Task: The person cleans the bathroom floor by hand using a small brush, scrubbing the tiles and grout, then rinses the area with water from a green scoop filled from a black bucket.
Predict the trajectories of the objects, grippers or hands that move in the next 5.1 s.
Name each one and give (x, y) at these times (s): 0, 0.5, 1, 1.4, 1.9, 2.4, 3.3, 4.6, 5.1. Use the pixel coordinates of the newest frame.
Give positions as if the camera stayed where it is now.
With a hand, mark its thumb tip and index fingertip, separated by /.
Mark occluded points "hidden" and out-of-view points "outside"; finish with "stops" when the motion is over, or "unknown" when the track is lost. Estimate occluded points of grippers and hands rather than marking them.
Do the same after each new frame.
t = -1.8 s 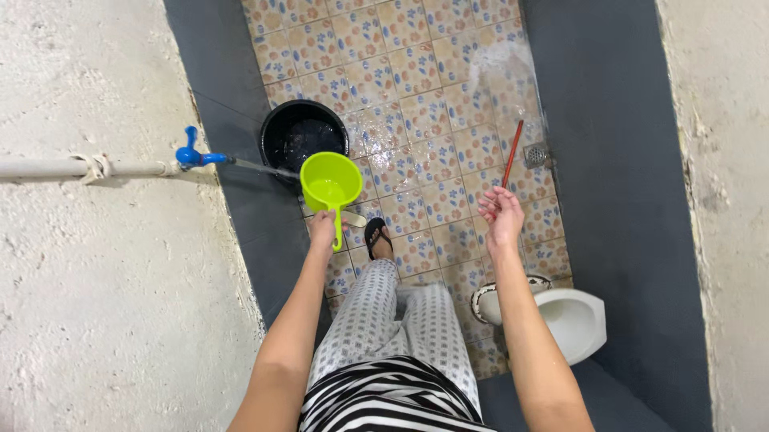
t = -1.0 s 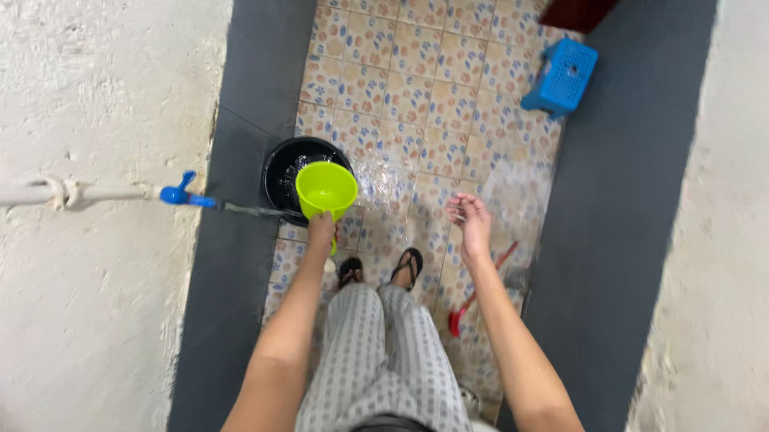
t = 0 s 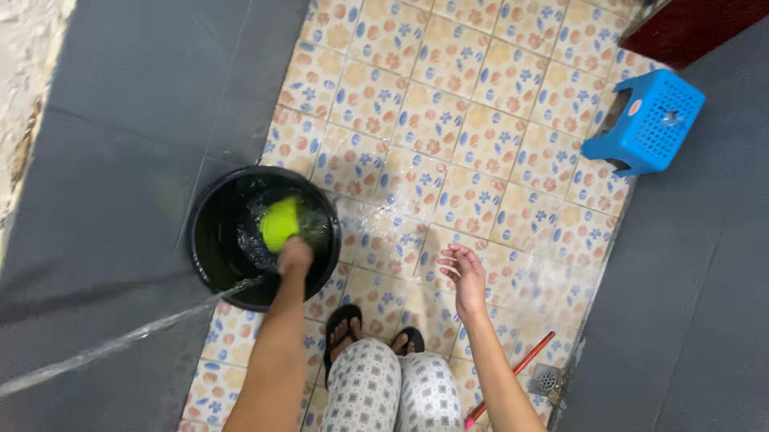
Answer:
lime green water scoop: (280, 224) (266, 231) (206, 278) outside outside hidden hidden outside hidden
left hand: (298, 240)/(289, 244) (266, 272)/(286, 282) (249, 410)/outside (264, 215)/(233, 291) outside unknown
right hand: (460, 252)/(451, 247) (525, 295)/(514, 287) outside/(760, 357) outside outside outside outside outside outside

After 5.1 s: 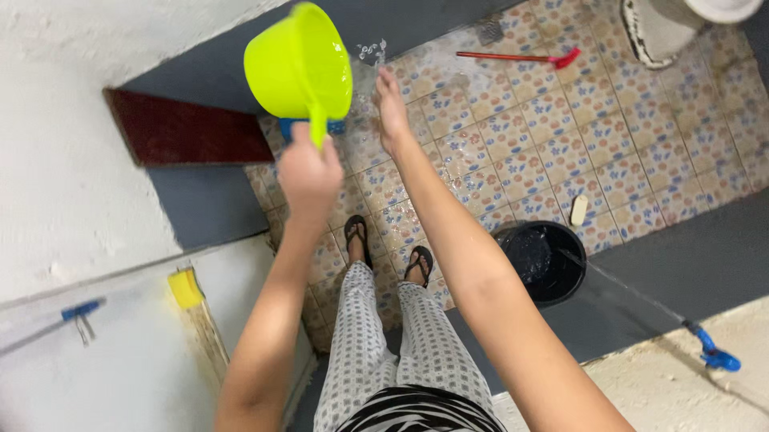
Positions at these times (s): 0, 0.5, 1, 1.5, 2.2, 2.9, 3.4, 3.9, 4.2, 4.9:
lime green water scoop: (300, 66) (429, 161) (538, 272) (560, 281) (527, 259) (550, 251) (518, 218) (495, 211) (488, 264) (370, 368)
left hand: (326, 140)/(316, 137) (406, 193)/(410, 191) (484, 266)/(483, 257) (486, 248)/(486, 240) (475, 211)/(476, 206) (531, 244)/(536, 239) (504, 217)/(498, 218) (500, 221)/(511, 224) (449, 256)/(473, 268) (347, 332)/(349, 346)
right hand: (381, 82)/(380, 72) (430, 189)/(411, 195) (521, 288)/(508, 287) (540, 290)/(534, 290) (510, 260)/(512, 263) (536, 273)/(521, 268) (509, 258)/(493, 257) (470, 251)/(452, 245) (445, 281)/(429, 267) (349, 379)/(355, 367)

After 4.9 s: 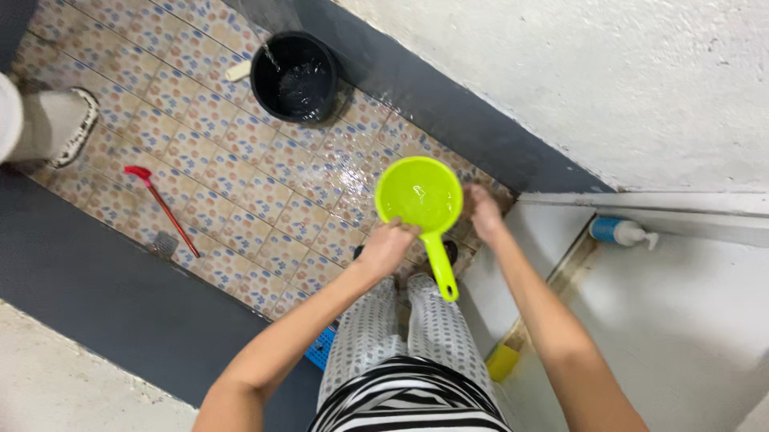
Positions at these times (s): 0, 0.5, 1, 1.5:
lime green water scoop: (419, 199) (504, 197) (512, 192) (454, 139)
left hand: (401, 240)/(413, 229) (488, 226)/(498, 211) (483, 230)/(502, 220) (451, 171)/(456, 158)
right hand: (468, 192)/(458, 191) (501, 123)/(480, 122) (507, 124)/(495, 117) (508, 112)/(488, 110)

